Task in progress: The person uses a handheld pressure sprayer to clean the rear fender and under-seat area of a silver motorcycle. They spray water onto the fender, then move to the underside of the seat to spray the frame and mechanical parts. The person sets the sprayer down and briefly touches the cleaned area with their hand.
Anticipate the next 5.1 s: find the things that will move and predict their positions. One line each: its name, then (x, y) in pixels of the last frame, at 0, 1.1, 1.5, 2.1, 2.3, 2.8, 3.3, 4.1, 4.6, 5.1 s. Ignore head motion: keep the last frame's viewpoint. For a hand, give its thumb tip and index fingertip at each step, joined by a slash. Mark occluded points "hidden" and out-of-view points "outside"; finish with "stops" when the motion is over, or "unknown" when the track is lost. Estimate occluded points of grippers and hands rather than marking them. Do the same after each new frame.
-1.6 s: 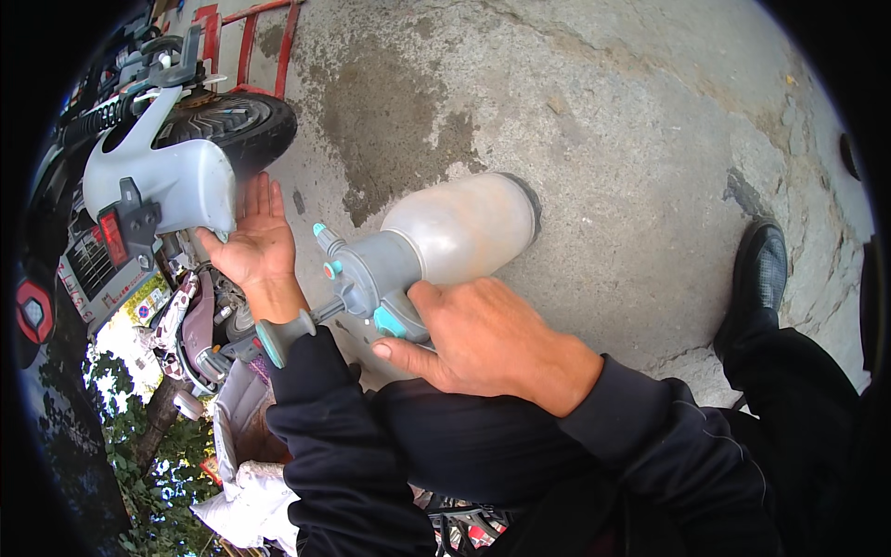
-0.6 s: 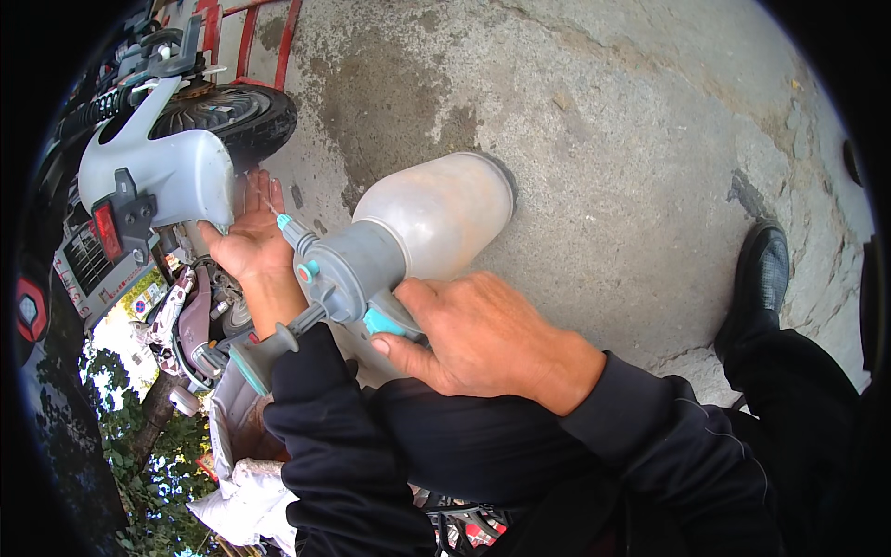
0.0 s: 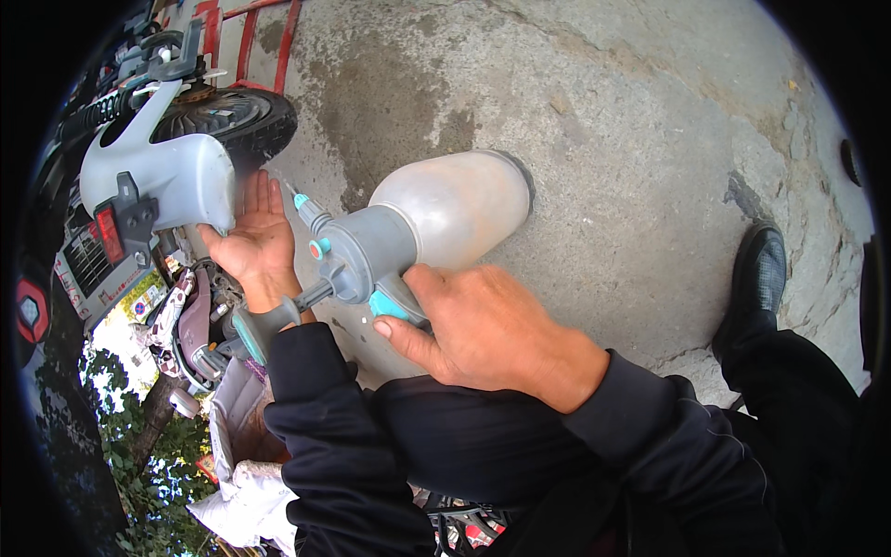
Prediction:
handheld pump pressure sprayer: (411, 235) (430, 239) (428, 240) (399, 246) (398, 245) (419, 237) (424, 238) (433, 229) stops
left hand: (196, 218)/(232, 175) (189, 226)/(228, 179) (174, 255)/(204, 199) (197, 221)/(237, 179) (197, 222)/(235, 179) (192, 225)/(229, 180) (177, 245)/(214, 190) (200, 219)/(241, 180) (180, 238)/(223, 183) (169, 261)/(195, 202)
right hand: (388, 326)/(433, 300) (395, 323)/(449, 303) (393, 327)/(449, 304) (380, 346)/(424, 310) (379, 347)/(423, 313) (395, 323)/(435, 300) (394, 323)/(438, 300) (393, 317)/(449, 292) stops

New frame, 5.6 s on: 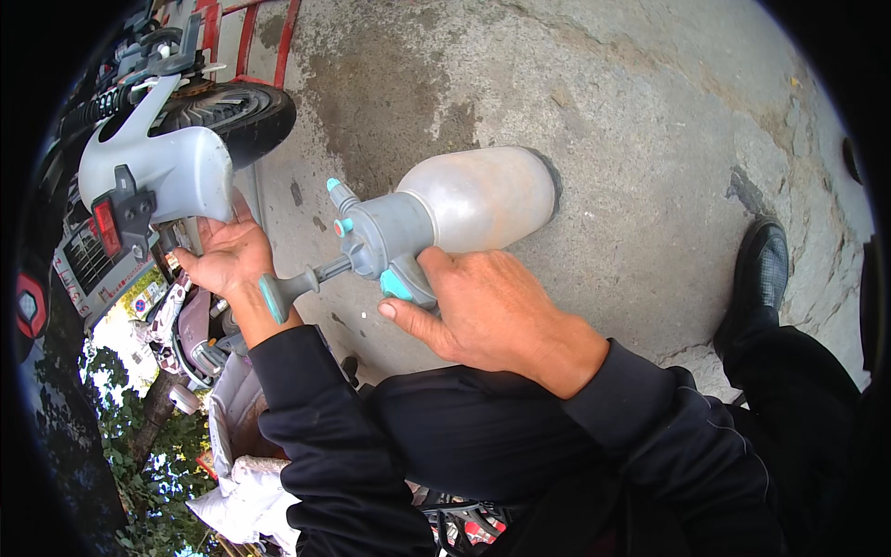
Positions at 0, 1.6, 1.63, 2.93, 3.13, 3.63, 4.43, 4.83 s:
left hand: (169, 252)/(196, 194) (179, 238)/(212, 186) (179, 238)/(212, 186) (192, 216)/(227, 173) unknown
right hand: (392, 307)/(445, 285) (392, 308)/(445, 288) (390, 312)/(442, 291) (397, 321)/(451, 303) (396, 322)/(450, 304) (395, 322)/(451, 305) (387, 323)/(445, 302) (387, 318)/(445, 299)

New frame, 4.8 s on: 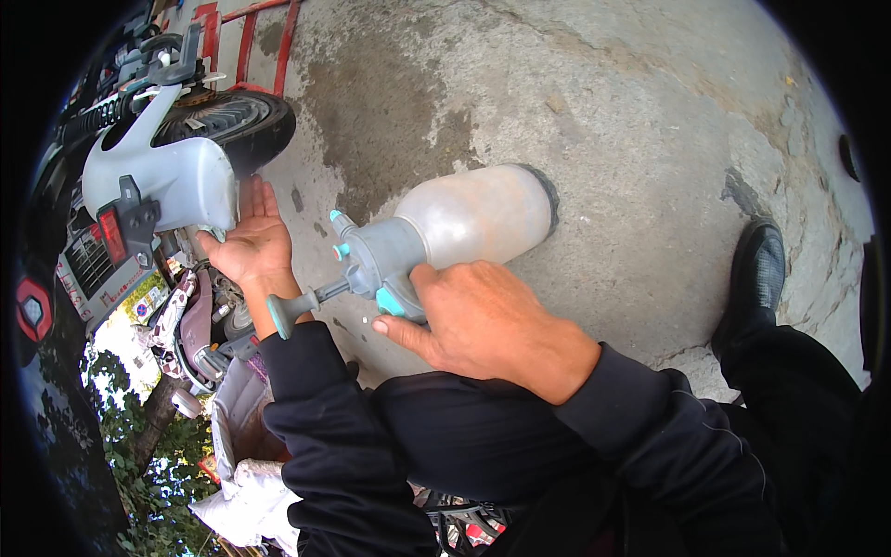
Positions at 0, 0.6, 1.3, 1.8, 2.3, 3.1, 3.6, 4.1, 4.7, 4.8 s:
handheld pump pressure sprayer: (425, 241) (425, 241) (421, 230) (422, 222) (400, 223) (456, 239) (465, 250) (460, 269) (457, 276) (455, 277)
right hand: (386, 323)/(443, 304) (388, 326)/(443, 308) (390, 315)/(441, 301) (386, 296)/(444, 281) (388, 236)/(453, 239) (445, 351)/(521, 291) (464, 379)/(528, 314) (448, 394)/(527, 334) (440, 389)/(520, 325) (438, 389)/(517, 325)

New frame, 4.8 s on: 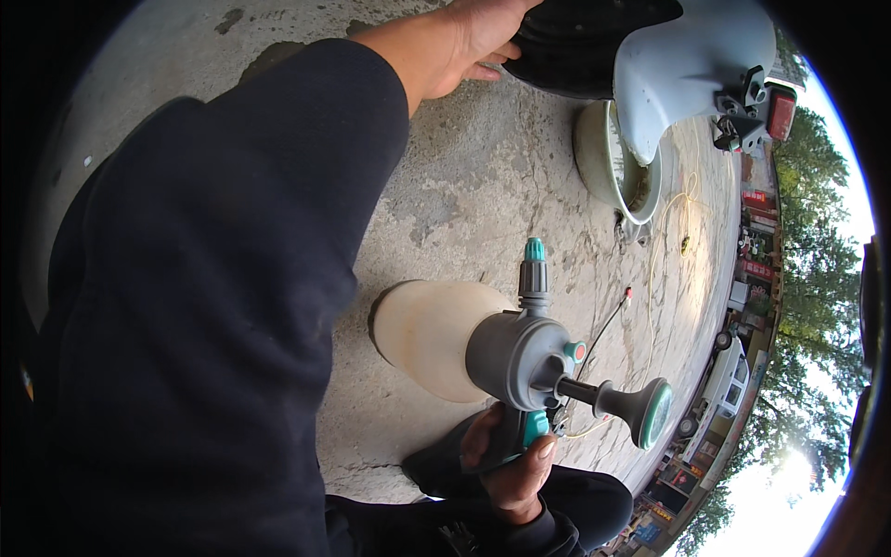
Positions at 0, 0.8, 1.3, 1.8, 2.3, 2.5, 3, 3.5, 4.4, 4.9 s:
handheld pump pressure sprayer: (483, 352) (480, 353) (480, 344) (495, 337) (493, 335) (492, 336) (490, 336) (497, 334) stops
left hand: outside/(526, 13) outside/(545, 18) outside/(578, 11) outside/(570, 8) unknown
right hand: (551, 446)/(486, 413) (554, 444)/(477, 423) (550, 440)/(482, 407) (570, 432)/(492, 406) (569, 432)/(493, 406) (567, 433)/(492, 405) (568, 432)/(486, 406) (573, 432)/(496, 403) (577, 433)/(498, 405) (569, 425)/(490, 399)

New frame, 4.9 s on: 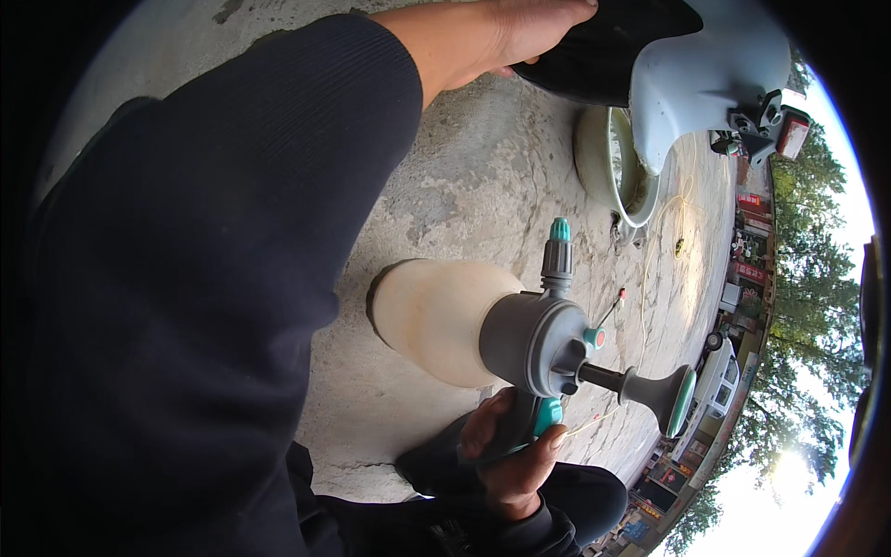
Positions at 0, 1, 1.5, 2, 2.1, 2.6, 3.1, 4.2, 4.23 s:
motorcycle rear wheel with black tire: (601, 47) (536, 61) (560, 81) (546, 69) (542, 63) (536, 50) stops
left hand: (591, 0)/(559, 24) outside/(525, 5) (643, 3)/(579, 9) outside outside outside outside outside outside
right hand: (569, 432)/(490, 404) (500, 400)/(457, 383) (481, 414)/(458, 383) (478, 404)/(456, 378) (479, 405)/(457, 382) (480, 415)/(457, 400) (486, 411)/(461, 395) (470, 406)/(440, 392) (469, 407)/(440, 392)

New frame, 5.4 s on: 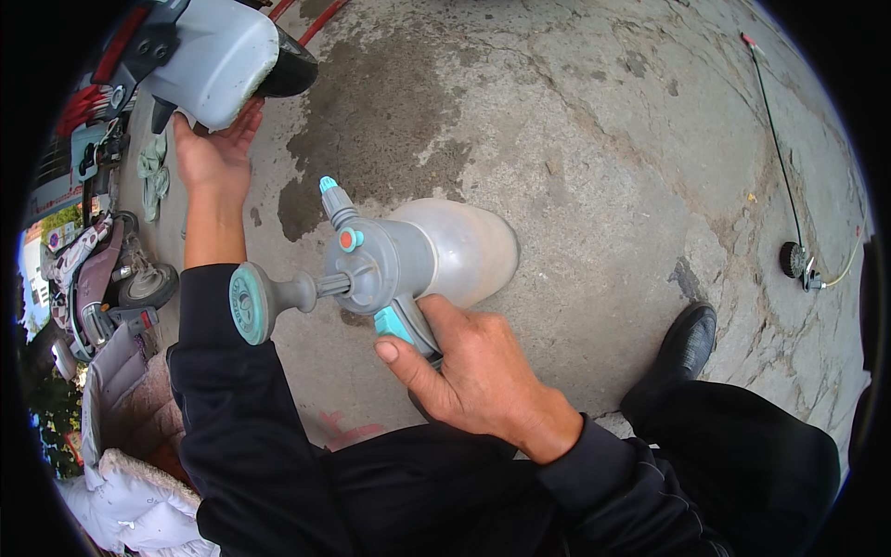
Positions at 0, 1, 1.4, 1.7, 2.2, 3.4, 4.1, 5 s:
handheld pump pressure sprayer: (405, 262) (406, 258) (405, 259) (405, 259) (405, 259) (404, 262) (415, 255) (421, 251)
left hand: (178, 114)/(224, 93) (174, 114)/(224, 87) (175, 115)/(223, 87) (177, 112)/(229, 86) (178, 112)/(231, 86) (175, 116)/(209, 98) (205, 98)/(230, 92) (203, 99)/(238, 83)

